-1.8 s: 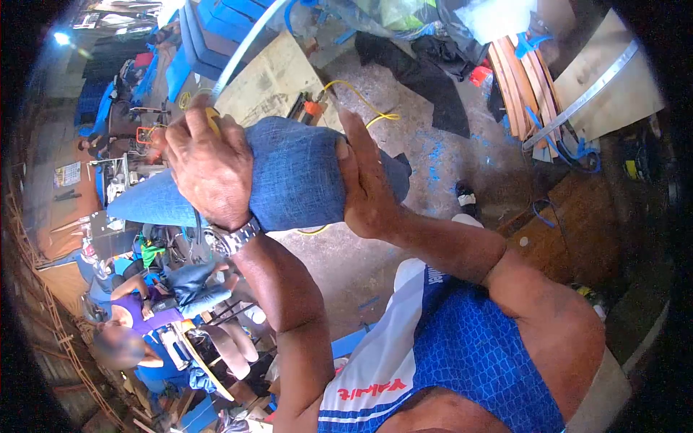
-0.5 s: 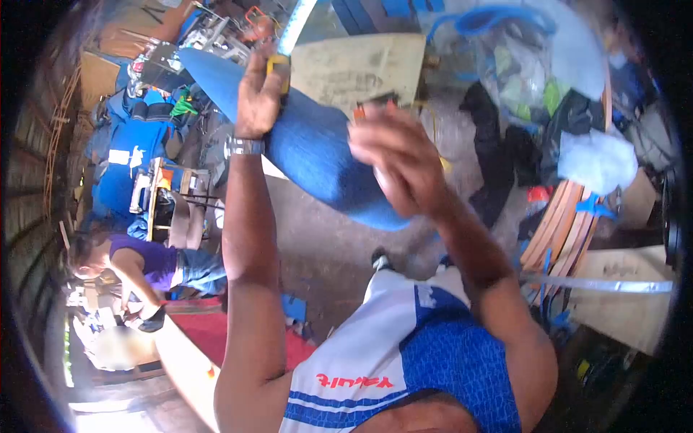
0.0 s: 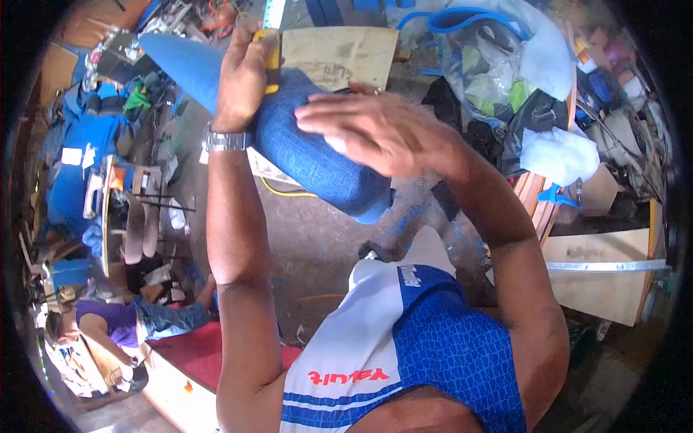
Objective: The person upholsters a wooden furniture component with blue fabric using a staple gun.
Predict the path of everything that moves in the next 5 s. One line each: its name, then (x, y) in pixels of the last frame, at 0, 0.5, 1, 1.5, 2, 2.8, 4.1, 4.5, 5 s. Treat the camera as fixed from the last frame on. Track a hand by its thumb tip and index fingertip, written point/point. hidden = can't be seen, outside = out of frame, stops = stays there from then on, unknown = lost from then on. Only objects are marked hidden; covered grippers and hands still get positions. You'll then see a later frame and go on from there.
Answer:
wooden panel covered in blue fabric: (287, 128) (322, 117) (347, 129) (374, 111) (330, 103) (319, 135) (294, 167) (303, 171) (302, 164)
yellow and black tape measure: (267, 61) (255, 144) (276, 93) (326, 43) (392, 89) hidden (406, 107) hidden hidden
left hand: (268, 41)/(268, 30) (209, 147)/(203, 112) (248, 79)/(251, 64) outside/(320, 4) (335, 30)/(301, 25) (292, 62)/(261, 71) (307, 92)/(290, 85) (318, 86)/(306, 77) (313, 101)/(313, 82)
right hand: (336, 144)/(306, 126) (334, 81)/(319, 83) (309, 88)/(316, 95) (368, 12)/(333, 20) (390, 73)/(383, 76) (348, 137)/(343, 141) (342, 101)/(334, 118) (346, 108)/(338, 118) (335, 96)/(322, 113)

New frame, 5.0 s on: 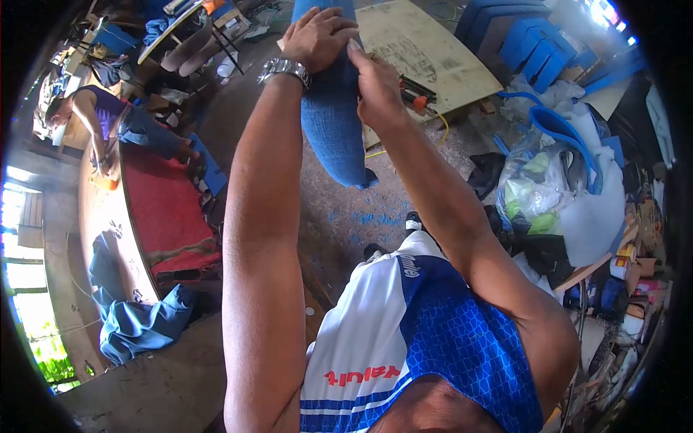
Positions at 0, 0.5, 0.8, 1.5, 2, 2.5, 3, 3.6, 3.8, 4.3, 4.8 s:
wooden panel covered in blue fabric: (330, 97) (337, 106) (290, 72) (445, 53) stops
left hand: (341, 41)/(353, 30) (350, 41)/(357, 32) (350, 22)/(342, 14) (228, 237)/(230, 235) (213, 216)/(217, 212) (206, 203)/(209, 204) (201, 185)/(206, 187) (160, 108)/(161, 109) (156, 94)/(154, 96) (129, 73)/(128, 75) (138, 65)/(139, 66)
right hand: (356, 48)/(343, 54) (345, 56)/(345, 61) (360, 53)/(349, 57) (408, 192)/(416, 198) (331, 203)/(338, 204) (304, 166)/(312, 168) (220, 73)/(225, 74) (235, 91)/(238, 91) (224, 74)/(226, 74) (195, 50)/(198, 52) (186, 92)/(185, 94)

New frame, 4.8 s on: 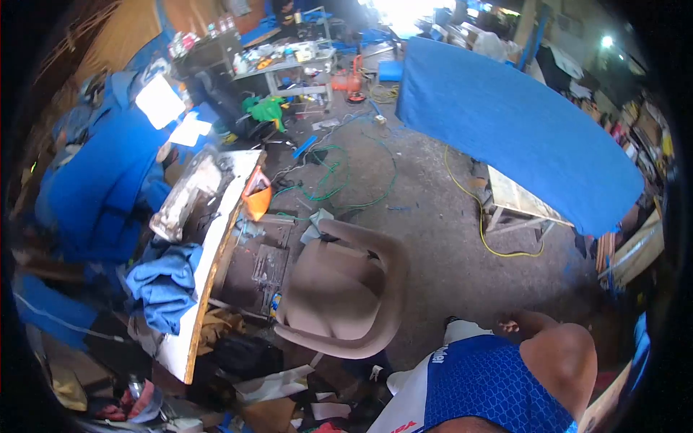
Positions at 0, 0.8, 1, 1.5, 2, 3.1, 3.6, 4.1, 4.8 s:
wooden panel covered in blue fabric: (520, 130) (520, 130) (520, 130) (520, 130) (634, 182) (644, 171) (640, 169) (635, 172) (634, 171)
orange-handled cutting pliers: hidden (573, 224) (596, 224) (615, 277) (643, 260) (643, 200) (633, 190) (632, 183) (634, 182)
left hand: (240, 399)/(241, 398) (565, 222)/(569, 227) (585, 229)/(585, 233) (633, 201)/(635, 194) (645, 194)/(646, 184) (644, 172)/(641, 169) (640, 168)/(637, 164) (637, 164)/(634, 163) (635, 164)/(633, 162)
right hand: (498, 323)/(499, 327) (581, 226)/(569, 222) (600, 221)/(595, 218) (615, 273)/(614, 273) (642, 259)/(642, 262) (643, 206)/(643, 203) (636, 196)/(632, 191) (633, 188)/(632, 182) (635, 188)/(634, 182)

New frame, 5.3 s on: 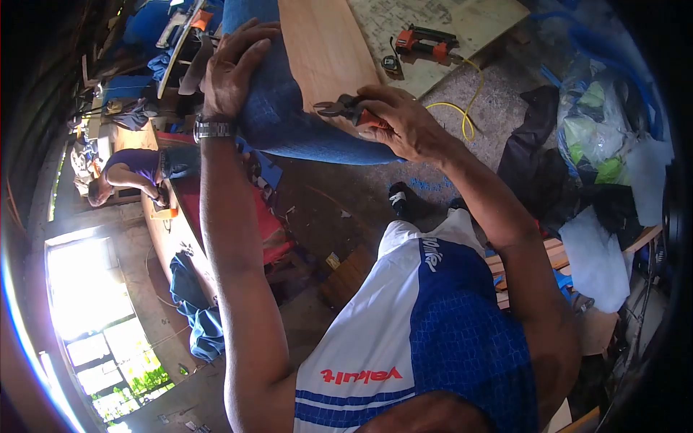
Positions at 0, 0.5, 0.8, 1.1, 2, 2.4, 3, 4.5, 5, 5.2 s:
wooden panel covered in blue fabric: (309, 70) (309, 72) (308, 72) (309, 75) (321, 74) (317, 79) (318, 88) (315, 71) (322, 67) (328, 69)
orange-handled cutting pliers: (355, 111) (340, 115) (347, 123) (349, 127) (354, 136) (336, 129) (337, 144) (338, 147) (341, 138) (339, 137)
left hand: (266, 45)/(275, 31) (268, 45)/(276, 32) (262, 46)/(273, 32) (266, 42)/(276, 31) (266, 44)/(277, 32) (264, 44)/(275, 32) (270, 36)/(278, 33) (267, 43)/(281, 36) (291, 61)/(298, 60) (309, 88)/(296, 95)
right hand: (368, 132)/(362, 109) (362, 133)/(354, 114) (359, 144)/(358, 130) (344, 155)/(347, 124) (365, 162)/(360, 136) (349, 155)/(342, 130) (344, 179)/(357, 158) (334, 173)/(337, 152) (358, 167)/(366, 153) (360, 164)/(364, 148)

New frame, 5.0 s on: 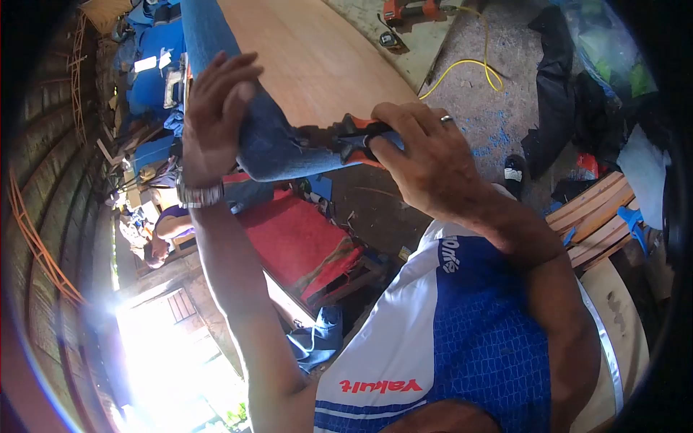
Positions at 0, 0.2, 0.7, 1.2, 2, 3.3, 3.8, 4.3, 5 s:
wooden panel covered in blue fabric: (298, 70) (304, 68) (312, 51) (291, 54) (284, 39) (237, 135) (243, 115) (239, 118) (257, 138)
orange-handled cutting pliers: (346, 139) (345, 138) (336, 125) (332, 134) (424, 59) (409, 43) stops
left hand: (247, 80)/(262, 75) (280, 100)/(276, 112) (258, 131)/(265, 123) (239, 140)/(260, 121) (207, 165)/(248, 107) (181, 118)/(211, 75) (239, 71)/(261, 61) (258, 78)/(270, 62) (260, 88)/(273, 65)
right hand: (378, 163)/(380, 145) (380, 160)/(377, 139) (362, 142)/(349, 119) (354, 158)/(358, 134) (424, 72)/(424, 58) (286, 145)/(298, 129) (286, 146)/(297, 138) (259, 134)/(280, 132) (262, 134)/(278, 135)

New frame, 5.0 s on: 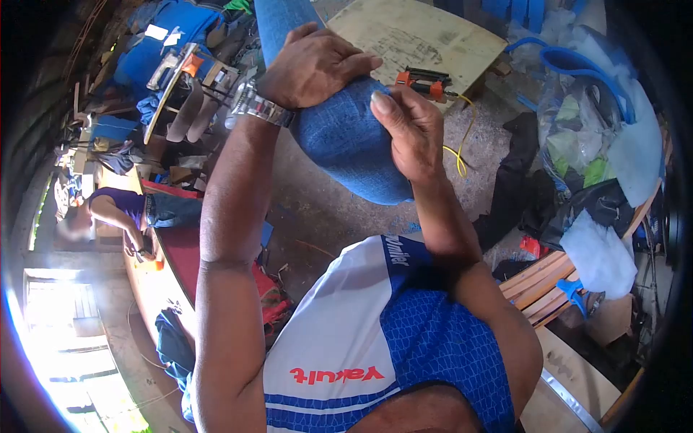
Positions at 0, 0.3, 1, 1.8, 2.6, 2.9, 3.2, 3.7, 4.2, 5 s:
wooden panel covered in blue fabric: (330, 108) (326, 104) (364, 105) (345, 114) (359, 114) (352, 117) (371, 76) (332, 109) (336, 106) (337, 104)
left hand: (354, 70)/(372, 61) (354, 72)/(367, 59) (373, 112)/(369, 59) (313, 104)/(312, 85) (370, 103)/(367, 88) (373, 110)/(372, 93) (375, 76)/(381, 71) (342, 67)/(353, 56) (348, 76)/(361, 59) (334, 64)/(348, 51)
right hand: (373, 97)/(368, 111) (361, 84)/(359, 94) (382, 80)/(369, 81) (410, 180)/(409, 180) (415, 183)/(409, 189) (448, 191)/(445, 196) (443, 111)/(417, 111) (373, 109)/(373, 116) (383, 87)/(373, 85) (375, 85)/(362, 95)

